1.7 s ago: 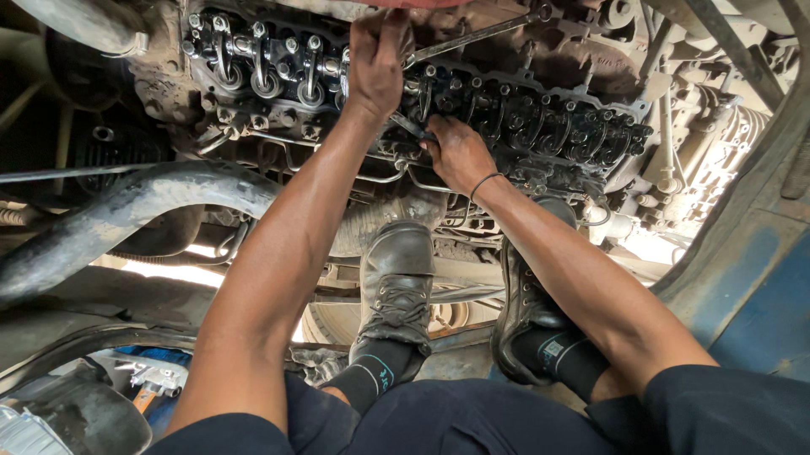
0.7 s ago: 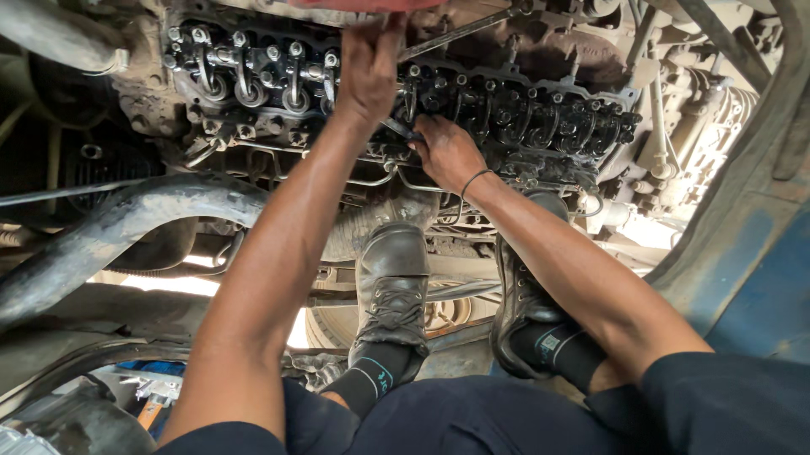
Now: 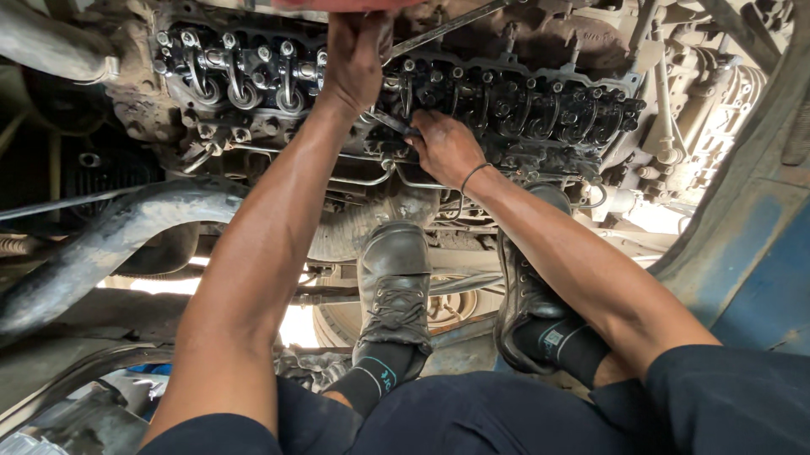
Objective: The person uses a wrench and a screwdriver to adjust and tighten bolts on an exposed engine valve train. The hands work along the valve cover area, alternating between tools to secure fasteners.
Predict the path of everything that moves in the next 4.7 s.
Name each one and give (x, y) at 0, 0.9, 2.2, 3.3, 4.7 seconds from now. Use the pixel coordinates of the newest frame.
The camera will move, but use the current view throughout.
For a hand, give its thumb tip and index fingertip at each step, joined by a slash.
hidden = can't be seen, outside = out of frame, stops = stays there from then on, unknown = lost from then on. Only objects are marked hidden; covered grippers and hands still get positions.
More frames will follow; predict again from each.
left hand: (382, 10)/(379, 26) (364, 7)/(375, 37) (365, 2)/(372, 42) (361, 4)/(365, 44) (363, 10)/(365, 51)

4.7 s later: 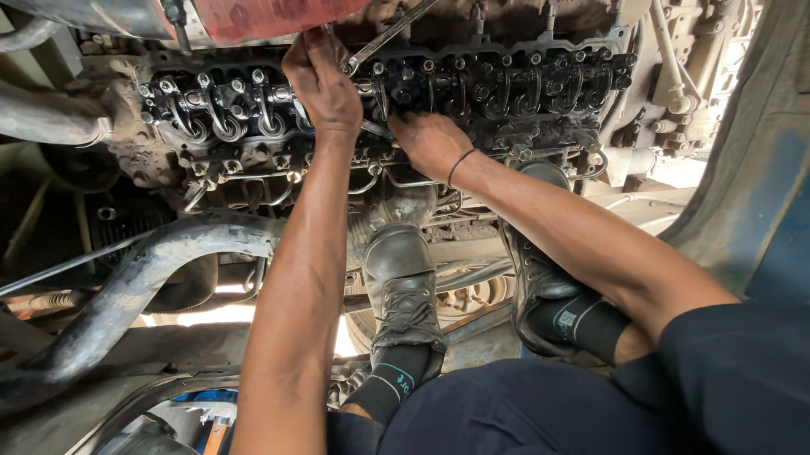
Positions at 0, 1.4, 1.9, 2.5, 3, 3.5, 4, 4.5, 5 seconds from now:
silver ring wrench: (395, 29) (403, 29) (429, 50) (438, 67) (416, 64) (414, 39) (382, 46) (357, 79) (327, 118)
metal feeler gauge: (378, 130) (406, 135) stops
left hand: (311, 28)/(327, 67) (313, 27)/(333, 45) (312, 30)/(328, 60) (304, 28)/(320, 51) (308, 51)/(317, 82) (364, 59)/(358, 56) (426, 58)/(427, 59) (427, 52)/(427, 50) (245, 265)/(256, 252)
right hand: (399, 142)/(397, 127) (390, 40)/(394, 26) (392, 59)/(395, 46) (394, 63)/(407, 35) (394, 68)/(400, 41) (398, 48)/(401, 35) (437, 46)/(435, 41) (433, 58)/(435, 43) (396, 98)/(409, 95)

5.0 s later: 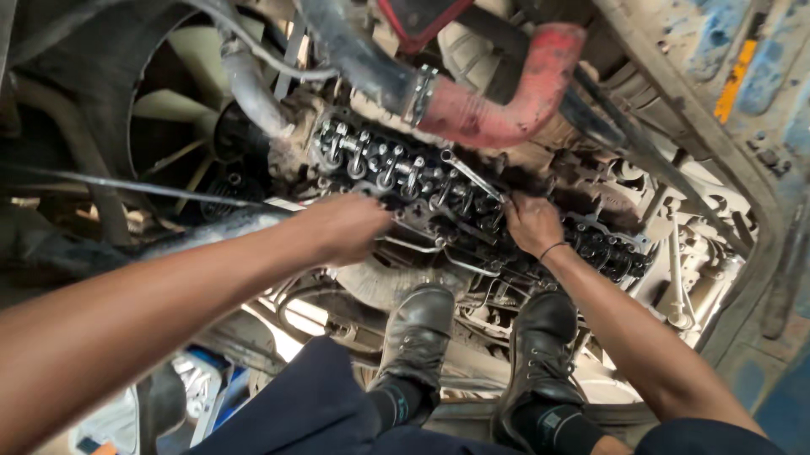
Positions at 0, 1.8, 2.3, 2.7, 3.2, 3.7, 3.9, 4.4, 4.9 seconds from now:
silver ring wrench: (481, 181) (759, 68) stops
green-handled screwdriver: hidden (347, 208) (342, 219) (346, 221) (351, 219) (349, 213) (375, 179) (431, 156) outside
metal feeler gauge: (475, 233) (475, 233) (465, 221) (467, 222) (468, 219) (489, 229) (498, 200) (463, 183) hidden
left hand: (362, 237)/(371, 234) (327, 206)/(356, 196) (322, 216)/(349, 206) (324, 215)/(343, 214) (329, 215)/(342, 213) (324, 210)/(352, 202) (381, 189)/(387, 186) (466, 142)/(458, 168) (416, 180)/(404, 164)
right hand: (507, 199)/(514, 203) (523, 222)/(517, 218) (471, 238)/(480, 235) (469, 237)/(481, 236) (470, 236)/(482, 235) (496, 247)/(502, 245) (485, 230)/(483, 221) (459, 185)/(450, 174) outside

